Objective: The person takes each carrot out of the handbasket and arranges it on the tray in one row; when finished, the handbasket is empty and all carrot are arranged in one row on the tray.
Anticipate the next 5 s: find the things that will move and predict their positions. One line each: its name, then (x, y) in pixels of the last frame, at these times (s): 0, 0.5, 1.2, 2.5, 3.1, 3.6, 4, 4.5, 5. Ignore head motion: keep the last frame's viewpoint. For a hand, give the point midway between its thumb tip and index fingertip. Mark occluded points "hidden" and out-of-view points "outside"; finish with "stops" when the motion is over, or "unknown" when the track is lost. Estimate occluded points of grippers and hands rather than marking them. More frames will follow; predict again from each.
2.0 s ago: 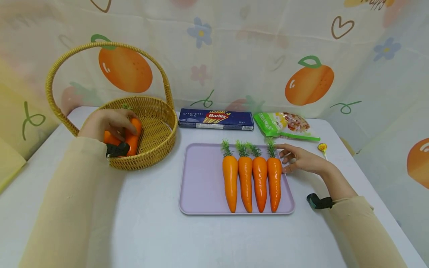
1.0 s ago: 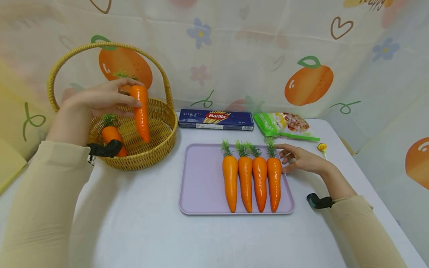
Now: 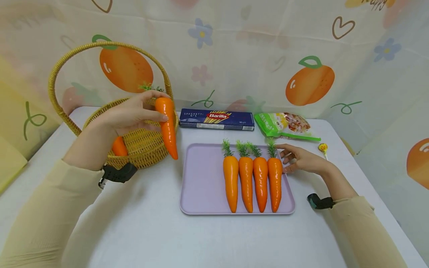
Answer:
orange carrot with green top: (168, 127) (182, 140) (200, 162) (218, 181) stops
left hand: (166, 108) (181, 122) (201, 144) (218, 165) (216, 165) (214, 162) (214, 156) (203, 140) (184, 120)

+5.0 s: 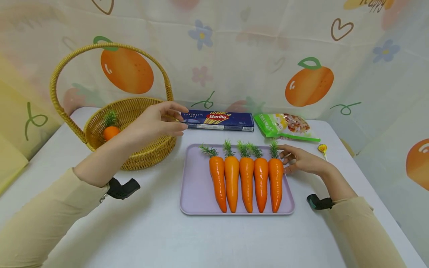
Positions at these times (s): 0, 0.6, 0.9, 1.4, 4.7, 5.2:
left hand: (184, 120) (162, 105) (151, 101) (133, 99) unknown

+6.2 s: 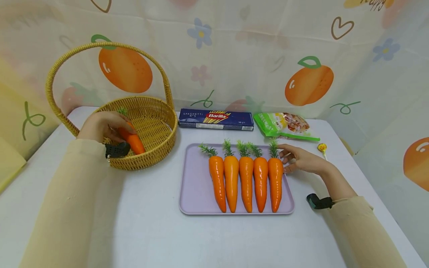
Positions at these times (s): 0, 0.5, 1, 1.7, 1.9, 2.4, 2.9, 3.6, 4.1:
orange carrot with green top: (133, 139) (132, 136) (138, 131) (148, 123) (154, 131) (178, 157) (195, 175) (202, 180) (204, 181)

